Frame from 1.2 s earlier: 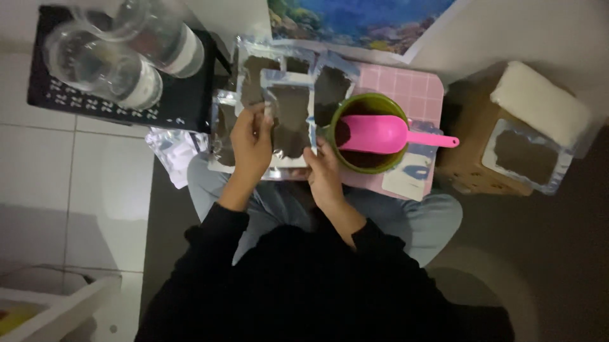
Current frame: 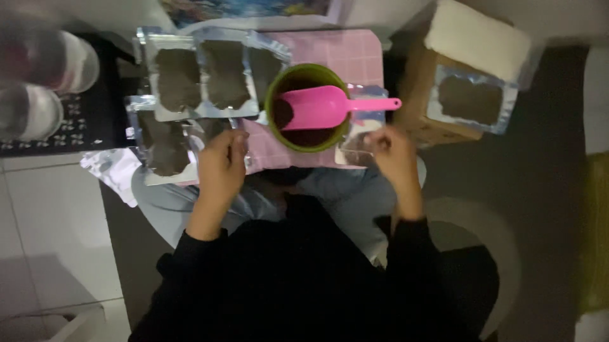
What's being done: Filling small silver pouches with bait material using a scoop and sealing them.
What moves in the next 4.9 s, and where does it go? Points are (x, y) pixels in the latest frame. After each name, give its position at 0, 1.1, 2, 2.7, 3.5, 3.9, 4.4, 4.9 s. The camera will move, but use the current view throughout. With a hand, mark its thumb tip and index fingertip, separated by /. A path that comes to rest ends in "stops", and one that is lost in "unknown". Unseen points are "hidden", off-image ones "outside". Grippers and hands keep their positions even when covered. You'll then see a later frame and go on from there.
empty silver pouch: (363, 129) (374, 169) (263, 194) (251, 162) (258, 149) (261, 149) (265, 144) (265, 137)
left hand: (240, 138)/(248, 138) (342, 180)/(341, 165) (274, 181)/(261, 178) (264, 162)/(254, 158) (268, 149)/(259, 143) (269, 147)/(258, 140) (269, 138)/(262, 131) (272, 141)/(267, 131)
right hand: (370, 143)/(370, 141) (392, 149)/(393, 149) (267, 194)/(273, 185) (261, 171)/(263, 163) (266, 159)/(269, 150) (266, 154)/(266, 149) (271, 148)/(271, 139) (272, 154)/(272, 131)

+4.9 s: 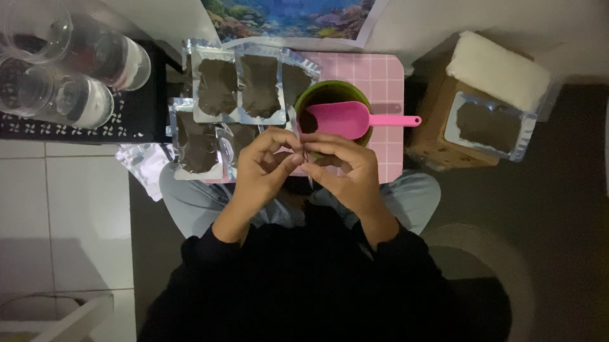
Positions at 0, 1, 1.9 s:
empty silver pouch: (304, 152) (291, 135) (294, 133)
left hand: (304, 155)/(301, 145) (288, 154)/(278, 149) (252, 124)/(258, 128)
right hand: (302, 167)/(305, 145) (312, 144)/(309, 144) (319, 133)/(325, 125)

